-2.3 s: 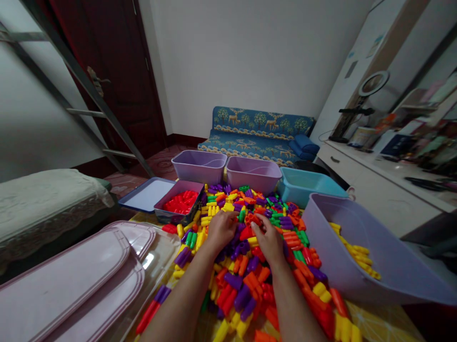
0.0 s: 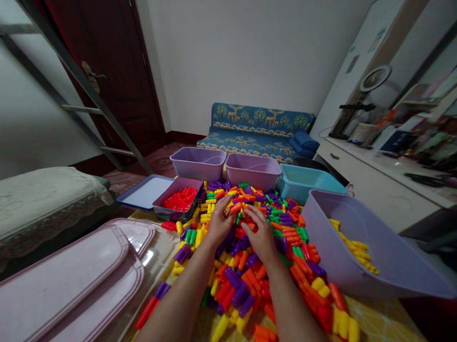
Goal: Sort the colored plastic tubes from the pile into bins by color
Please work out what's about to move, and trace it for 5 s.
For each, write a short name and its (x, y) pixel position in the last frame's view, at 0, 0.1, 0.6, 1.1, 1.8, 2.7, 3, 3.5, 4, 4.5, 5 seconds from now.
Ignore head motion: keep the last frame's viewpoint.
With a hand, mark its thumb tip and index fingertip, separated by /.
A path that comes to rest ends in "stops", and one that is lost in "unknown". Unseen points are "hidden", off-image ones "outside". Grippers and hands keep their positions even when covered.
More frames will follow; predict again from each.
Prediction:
orange plastic tube piece: (238, 208) (238, 209) (238, 211) (247, 198) (252, 190) hidden hidden hidden hidden hidden hidden
orange plastic tube piece: hidden hidden hidden hidden hidden (235, 219) (236, 215) (235, 212) (235, 210) stops
left hand: (233, 214)/(235, 196) (235, 214)/(236, 195) (234, 219)/(241, 210) (242, 209)/(245, 197) (239, 219)/(244, 209) (239, 221)/(241, 220) (240, 220)/(240, 213) (239, 220)/(237, 208) (239, 217)/(237, 205) (239, 215)/(230, 201) (238, 214)/(230, 199)
right hand: (245, 222)/(242, 210) (245, 222)/(242, 210) (248, 218)/(246, 212) (249, 202)/(246, 195) (255, 188)/(253, 186) (251, 223)/(249, 214) (250, 217)/(248, 213) (252, 214)/(252, 216) (259, 216)/(258, 209) (258, 216)/(256, 210) (255, 217)/(252, 215)

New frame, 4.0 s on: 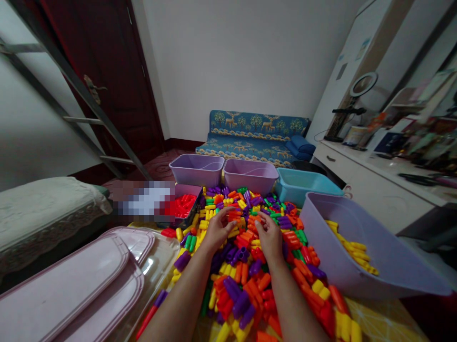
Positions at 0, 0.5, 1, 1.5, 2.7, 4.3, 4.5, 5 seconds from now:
orange plastic tube piece: (233, 215) (233, 213) (232, 214) (232, 210) (219, 201) hidden hidden hidden
left hand: (238, 222)/(236, 210) (238, 219)/(229, 206) (237, 219)/(229, 205) (237, 216)/(233, 206) (217, 209)/(219, 201) (248, 174)/(242, 162) (246, 195)/(248, 190) (236, 232)/(250, 221)
right hand: (257, 220)/(257, 213) (256, 220)/(254, 215) (254, 222)/(251, 220) stops

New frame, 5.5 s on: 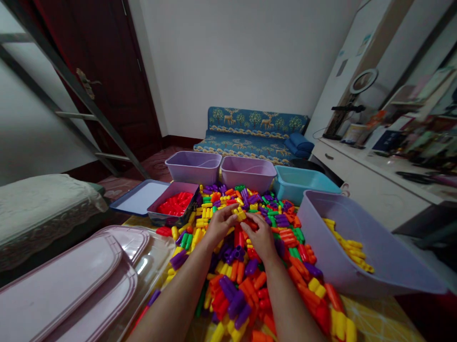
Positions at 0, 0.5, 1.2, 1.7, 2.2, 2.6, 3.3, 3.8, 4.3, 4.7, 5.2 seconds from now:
yellow plastic tube piece: (240, 216) (240, 216) (321, 202) hidden hidden hidden hidden hidden hidden hidden hidden
orange plastic tube piece: hidden hidden hidden hidden hidden (239, 218) (240, 217) (242, 217) (246, 218) (242, 221) (249, 169)
left hand: (243, 216)/(242, 208) (240, 216)/(239, 209) (228, 214)/(234, 210) (227, 216)/(235, 213) (230, 217)/(236, 213) (234, 212)/(237, 207) (231, 223)/(238, 208) (223, 215)/(228, 205) (234, 216)/(237, 215) (235, 221)/(239, 206) (236, 220)/(235, 203)
right hand: (244, 222)/(244, 215) (245, 221)/(244, 218) (316, 208)/(313, 208) (311, 206)/(304, 203) unknown

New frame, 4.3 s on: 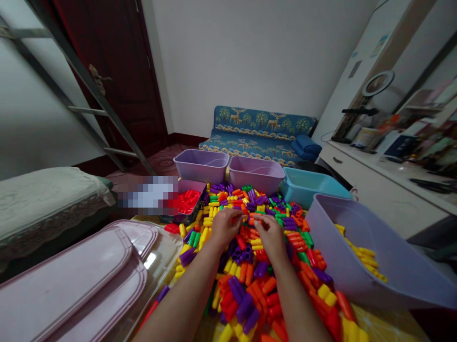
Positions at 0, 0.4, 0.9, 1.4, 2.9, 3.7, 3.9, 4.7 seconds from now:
orange plastic tube piece: (254, 219) (250, 222) (259, 169) hidden hidden hidden hidden hidden
left hand: (242, 217)/(245, 216) (243, 221)/(247, 207) (244, 221)/(242, 204) (242, 222)/(243, 206) (239, 216)/(244, 207) (246, 216)/(248, 210) stops
right hand: (256, 221)/(252, 218) (251, 217)/(248, 215) (262, 179)/(268, 169) (275, 221)/(287, 213) (260, 222)/(254, 212) (251, 219)/(249, 214) stops

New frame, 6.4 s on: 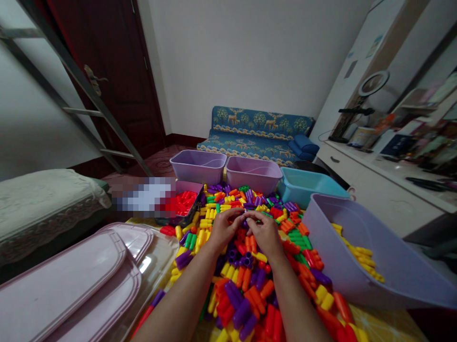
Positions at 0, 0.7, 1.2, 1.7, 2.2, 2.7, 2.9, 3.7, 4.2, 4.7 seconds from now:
purple plastic tube piece: (246, 221) (250, 218) (307, 186) hidden hidden hidden hidden hidden hidden hidden
purple plastic tube piece: hidden hidden hidden hidden (246, 222) (243, 218) (244, 214) (246, 222) (249, 211) (246, 216)
left hand: (244, 216)/(245, 212) (244, 216)/(245, 202) (243, 216)/(244, 205) (240, 221)/(245, 212) (242, 225)/(246, 212) (242, 221)/(246, 214) (238, 216)/(245, 206) (240, 214)/(243, 211) (239, 219)/(241, 213) (238, 220)/(241, 213)
right hand: (248, 218)/(243, 215) (249, 218)/(248, 211) (278, 188)/(294, 176) (259, 222)/(261, 209) (250, 226)/(250, 219) (248, 223)/(244, 215) (245, 220)/(243, 212) (249, 218)/(245, 215) (253, 215)/(252, 207) (250, 217)/(248, 212)

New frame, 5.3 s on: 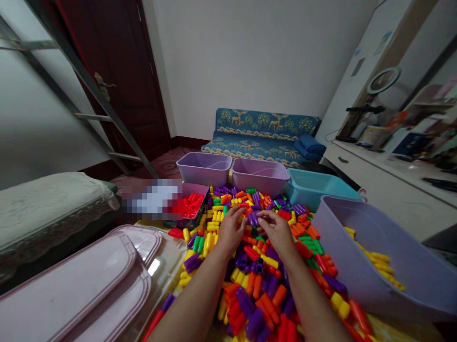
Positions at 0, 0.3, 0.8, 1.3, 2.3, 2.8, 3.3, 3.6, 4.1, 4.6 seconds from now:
purple plastic tube piece: (252, 219) (247, 219) (225, 170) hidden hidden hidden hidden hidden hidden hidden
orange plastic tube piece: hidden hidden hidden hidden hidden hidden (244, 219) (244, 223) (250, 221) (295, 193)
left hand: (245, 218)/(248, 208) (242, 211)/(245, 204) (222, 164)/(225, 163) (232, 200)/(235, 194) (244, 224)/(246, 206) (245, 218)/(245, 213) (244, 211)/(247, 212) (245, 213)/(249, 210) (246, 213)/(250, 211) (246, 217)/(250, 214)
right hand: (258, 218)/(257, 216) (252, 218)/(248, 216) (229, 170)/(225, 165) (245, 204)/(241, 199) (258, 230)/(255, 211) (256, 233)/(246, 218) (256, 228)/(248, 217) (249, 227)/(244, 217) (258, 221)/(252, 218) (290, 199)/(291, 194)

